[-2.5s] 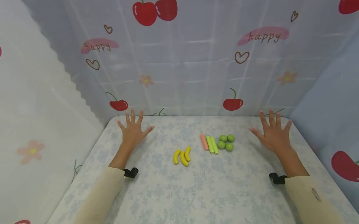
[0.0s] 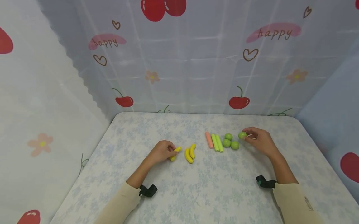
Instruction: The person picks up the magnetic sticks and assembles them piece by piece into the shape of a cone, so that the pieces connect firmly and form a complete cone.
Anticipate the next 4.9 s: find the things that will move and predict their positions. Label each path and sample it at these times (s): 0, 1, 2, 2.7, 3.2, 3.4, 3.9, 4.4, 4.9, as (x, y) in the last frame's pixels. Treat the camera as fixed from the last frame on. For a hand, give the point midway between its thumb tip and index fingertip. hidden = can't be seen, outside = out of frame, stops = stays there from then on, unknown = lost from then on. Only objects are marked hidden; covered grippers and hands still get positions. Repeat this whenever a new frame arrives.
yellow curved magnetic stick: (174, 153) (183, 152) (191, 160) (191, 180) (190, 183) (190, 183) (191, 182) (191, 180) (191, 176)
yellow curved magnetic stick: (192, 151) (192, 151) (192, 151) (192, 151) (192, 151) (192, 151) (193, 153) (197, 154) (203, 153)
green magnetic ball: (242, 136) (218, 139) (201, 151) (197, 165) (197, 170) (197, 170) (197, 169) (195, 166) (193, 162)
left hand: (178, 152) (187, 150) (197, 159) (198, 173) (197, 177) (197, 177) (197, 177) (196, 174) (195, 169)
right hand: (244, 135) (220, 140) (203, 152) (198, 162) (196, 148) (194, 150) (195, 154) (199, 156) (205, 155)

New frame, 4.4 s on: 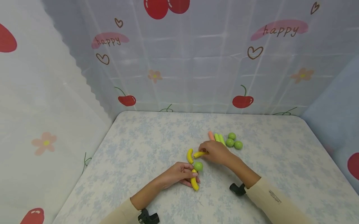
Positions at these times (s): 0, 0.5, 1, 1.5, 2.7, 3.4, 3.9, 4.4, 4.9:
yellow curved magnetic stick: (194, 180) (194, 176) (194, 177) (195, 183) (195, 186) (195, 187) stops
yellow curved magnetic stick: (200, 154) (206, 153) (206, 156) (202, 159) (201, 161) (202, 162) stops
green magnetic ball: (198, 166) (196, 162) (195, 161) (193, 168) (193, 172) (193, 174) stops
right hand: (202, 156) (208, 155) (207, 157) (204, 160) (225, 141) (240, 144) (238, 146) (239, 146) (242, 147)

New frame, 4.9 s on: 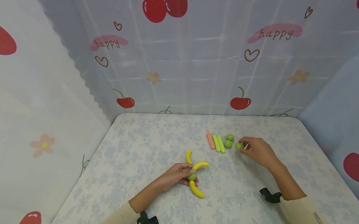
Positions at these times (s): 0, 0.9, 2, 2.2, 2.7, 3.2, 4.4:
yellow curved magnetic stick: (195, 190) (195, 190) (203, 198) (207, 201) stops
yellow curved magnetic stick: (201, 164) (200, 164) (201, 170) (199, 173) stops
green magnetic ball: (192, 177) (192, 176) (194, 184) (196, 188) stops
green magnetic ball: (239, 147) (218, 163) (212, 170) (210, 170) stops
right hand: (240, 148) (220, 165) (213, 170) (211, 170) (208, 166) (195, 153) (198, 158)

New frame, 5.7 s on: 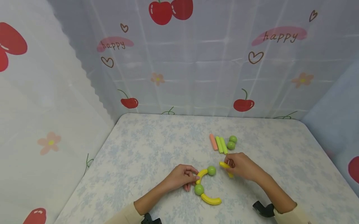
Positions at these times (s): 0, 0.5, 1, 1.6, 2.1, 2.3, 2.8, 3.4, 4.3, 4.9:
yellow curved magnetic stick: (210, 201) (210, 200) (215, 195) (223, 184) (223, 183) (223, 183) (220, 185) (220, 179) (218, 171) (218, 170)
yellow curved magnetic stick: (201, 174) (201, 174) (200, 174) (199, 177) (199, 177) (199, 177) (198, 177) (198, 182) (203, 186) (203, 186)
yellow curved magnetic stick: (228, 168) (226, 176) (221, 172) (213, 164) (212, 163) (212, 163) (212, 164) (202, 162) (196, 163) (196, 163)
green magnetic ball: (199, 190) (199, 189) (202, 188) (210, 187) (210, 186) (210, 186) (208, 187) (212, 187) (216, 183) (216, 183)
green magnetic ball: (211, 170) (212, 170) (208, 166) (201, 164) (200, 165) (200, 165) (200, 166) (194, 170) (192, 176) (193, 176)
left hand: (201, 176) (201, 176) (201, 175) (196, 171) (200, 158) (206, 159) (212, 163) (205, 163) (202, 163) (201, 163)
right hand: (226, 169) (223, 176) (219, 171) (211, 164) (221, 165) (225, 173) (225, 179) (222, 176) (216, 168) (233, 145)

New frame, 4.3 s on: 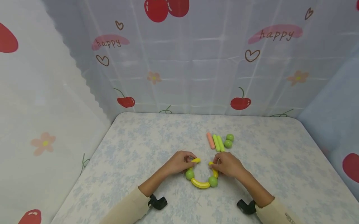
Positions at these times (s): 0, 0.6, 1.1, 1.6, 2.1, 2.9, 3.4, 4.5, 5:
green magnetic ball: (228, 144) (228, 144) (228, 143) (230, 149) (228, 150) (207, 158) (202, 158) stops
right hand: (214, 166) (230, 143) (228, 146) (230, 150) (229, 150) (207, 158) (202, 159) (210, 157) (210, 162)

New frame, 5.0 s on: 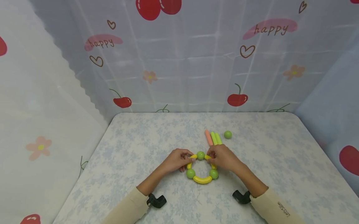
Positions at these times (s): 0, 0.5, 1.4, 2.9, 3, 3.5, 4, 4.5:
lime green straight magnetic stick: (219, 139) (219, 139) (219, 139) (216, 143) (215, 142) (208, 142) (202, 144) (201, 146)
right hand: (209, 160) (209, 160) (222, 141) (218, 143) (217, 142) (209, 145) (204, 147) (202, 149)

